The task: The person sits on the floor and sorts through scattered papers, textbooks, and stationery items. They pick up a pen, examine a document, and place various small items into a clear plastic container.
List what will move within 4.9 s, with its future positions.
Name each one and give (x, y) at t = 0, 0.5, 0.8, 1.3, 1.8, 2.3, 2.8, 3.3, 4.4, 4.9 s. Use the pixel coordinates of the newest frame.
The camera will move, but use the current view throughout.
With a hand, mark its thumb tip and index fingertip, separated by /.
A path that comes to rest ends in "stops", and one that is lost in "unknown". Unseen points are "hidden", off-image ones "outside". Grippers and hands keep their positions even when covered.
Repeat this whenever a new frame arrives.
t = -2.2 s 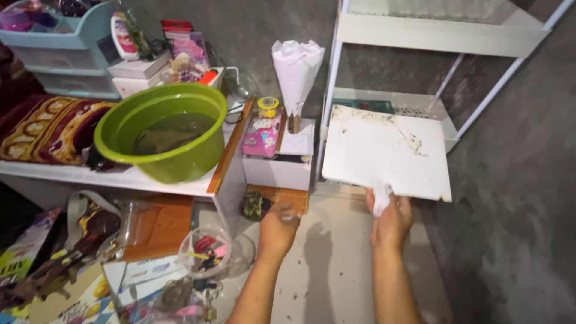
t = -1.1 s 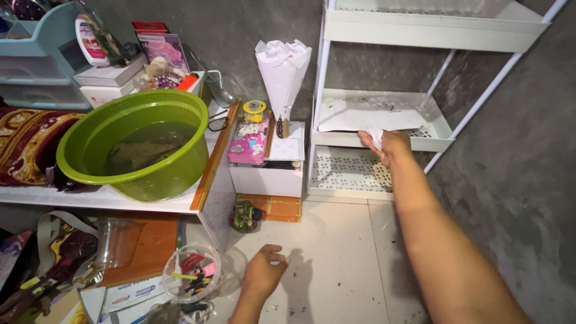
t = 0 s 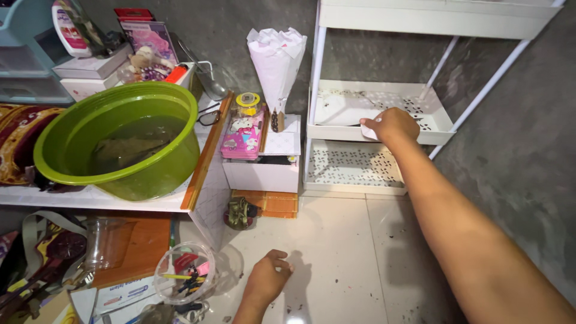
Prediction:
crumpled white tissue: (369, 130) (370, 130) (365, 132) (361, 128) hidden hidden hidden hidden (347, 136) (312, 190)
left hand: (291, 268)/(284, 257) (292, 268)/(287, 261) (292, 268)/(287, 260) (295, 264)/(294, 264) (288, 273)/(285, 265) (297, 275)/(291, 267) (291, 270)/(286, 265) (289, 273)/(284, 267) (272, 234)/(265, 224) (250, 241)/(245, 236)
right hand: (361, 124)/(376, 127) (360, 127)/(382, 118) (350, 124)/(364, 127) (349, 136)/(354, 125) (390, 123)/(412, 113) (370, 113)/(383, 108) (329, 129)/(331, 124) (333, 132)/(334, 125) (331, 130)/(333, 125) (309, 192)/(310, 174)

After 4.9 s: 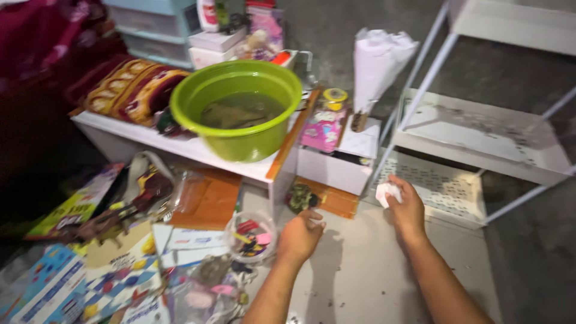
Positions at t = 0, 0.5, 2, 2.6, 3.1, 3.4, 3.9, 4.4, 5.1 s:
crumpled white tissue: (388, 193) (299, 268) hidden outside outside outside outside outside outside
left hand: (322, 226)/(317, 220) (201, 268)/(205, 263) outside outside outside outside outside outside outside
right hand: (385, 195)/(389, 178) (302, 270)/(297, 261) outside outside outside outside outside outside outside

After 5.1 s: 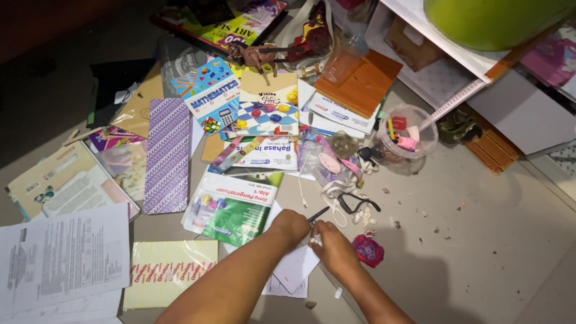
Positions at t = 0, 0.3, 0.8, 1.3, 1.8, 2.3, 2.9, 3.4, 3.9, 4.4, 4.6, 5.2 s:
crumpled white tissue: (339, 222) (348, 218) (442, 138) (345, 203) (323, 238) hidden hidden hidden hidden hidden hidden hidden
black pen: (316, 216) (319, 214) (318, 218) (311, 221) (302, 231) (286, 248) stops
handwritten lined sheet of paper: (295, 268) (295, 268) (295, 268) (274, 262) (296, 218) (304, 198) (293, 186) (236, 197) (178, 229) (172, 233) (173, 238) (187, 228)
left hand: (294, 234)/(298, 234) (292, 235)/(296, 233) (296, 245)/(296, 230) (306, 259)/(310, 227) (300, 212)/(297, 188) (285, 173)/(287, 170) (268, 186)/(262, 168) (228, 187)/(239, 183) (172, 231)/(179, 215) (178, 254)/(177, 233) (179, 251)/(178, 231) (162, 257)/(156, 245)
right hand: (312, 246)/(316, 236) (337, 217)/(340, 213) (427, 129)/(431, 117) (337, 199)/(333, 192) (310, 219)/(310, 210) (323, 202)/(313, 194) (300, 185)/(315, 155) (254, 199)/(256, 183) (198, 249)/(194, 213) (193, 266)/(187, 244) (194, 272)/(192, 243) (225, 216)/(221, 212)

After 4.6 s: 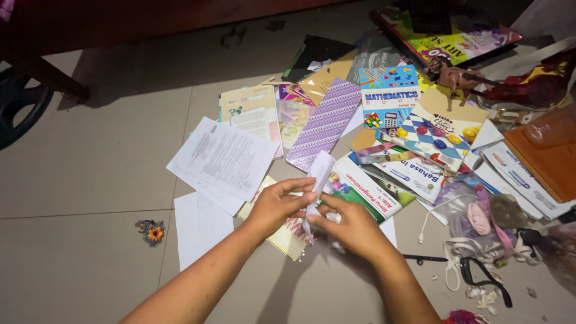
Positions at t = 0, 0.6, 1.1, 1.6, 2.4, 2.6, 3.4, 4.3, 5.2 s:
handwritten lined sheet of paper: (317, 184) (325, 184) (329, 188) (341, 186) (355, 215) (342, 210) (331, 191) (337, 188) (334, 184)
left hand: (312, 197)/(313, 183) (290, 193)/(289, 182) (271, 187)/(275, 183) (264, 187)/(263, 186) (317, 204)/(313, 199) (315, 192)/(310, 185) (297, 173)/(291, 169) (310, 184)/(309, 168) (309, 181)/(306, 166)
right hand: (312, 219)/(318, 198) (354, 195)/(349, 191) (380, 192)/(374, 188) (382, 186)/(382, 191) (368, 200)/(369, 199) (388, 177)/(369, 168) (358, 197)/(352, 183) (378, 177)/(368, 177) (379, 213)/(373, 224)

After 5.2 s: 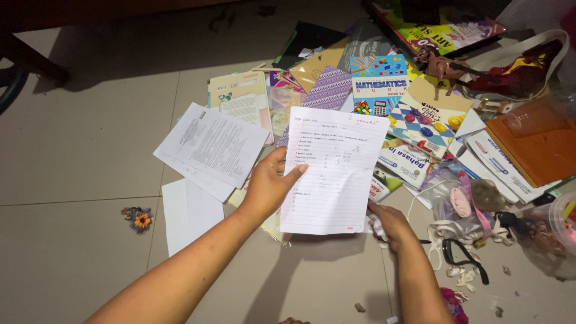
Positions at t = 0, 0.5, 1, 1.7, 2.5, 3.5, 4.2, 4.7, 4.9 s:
crumpled white tissue: (378, 229) (369, 217) (368, 214) (366, 224) (364, 223) (366, 228) (397, 248) (401, 257) (392, 265)
handwritten lined sheet of paper: (331, 171) (330, 169) (321, 168) (321, 165) (323, 161) (323, 162) (285, 170) stops
green and white science textbook: (378, 187) (376, 183) (369, 185) (370, 185) (371, 184) (371, 186) (362, 200) (364, 204) (358, 207)
left hand: (306, 168)/(303, 153) (305, 166)/(304, 152) (295, 166)/(293, 151) (295, 163)/(294, 149) (297, 159)/(295, 147) (298, 159)/(296, 147) (264, 163)/(260, 156) (282, 169)/(279, 139) (317, 184)/(322, 157)
right hand: (371, 201)/(365, 213) (365, 189)/(352, 193) (363, 186)/(356, 192) (361, 191)/(357, 201) (361, 193)/(356, 201) (362, 198)/(356, 205) (383, 212)/(383, 227) (385, 220)/(380, 226) (376, 230)/(371, 229)

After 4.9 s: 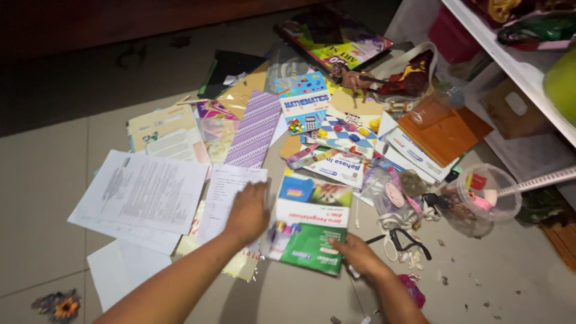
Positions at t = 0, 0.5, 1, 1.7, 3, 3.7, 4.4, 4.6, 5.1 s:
crumpled white tissue: (353, 270) (374, 261) (399, 250) (403, 258) (389, 258) (411, 219) hidden hidden hidden
translucent purple zip pouch: (387, 193) (387, 193) (372, 193) (361, 212) (346, 202) (360, 203) (361, 230) (369, 225) (365, 223)
left hand: (265, 211)/(265, 183) (314, 230)/(324, 207) (344, 202)/(337, 186) (350, 198)/(353, 200) (336, 217)/(338, 208) (346, 201)/(344, 194) (352, 210)/(352, 198) (364, 215)/(364, 201) (371, 251)/(378, 235)
right hand: (331, 241)/(326, 240) (372, 217)/(376, 205) (394, 219)/(399, 209) (396, 223)/(395, 221) (373, 222)/(367, 219) (391, 212)/(409, 195) (374, 251)/(377, 227) (377, 244)/(381, 223) (350, 220)/(348, 214)

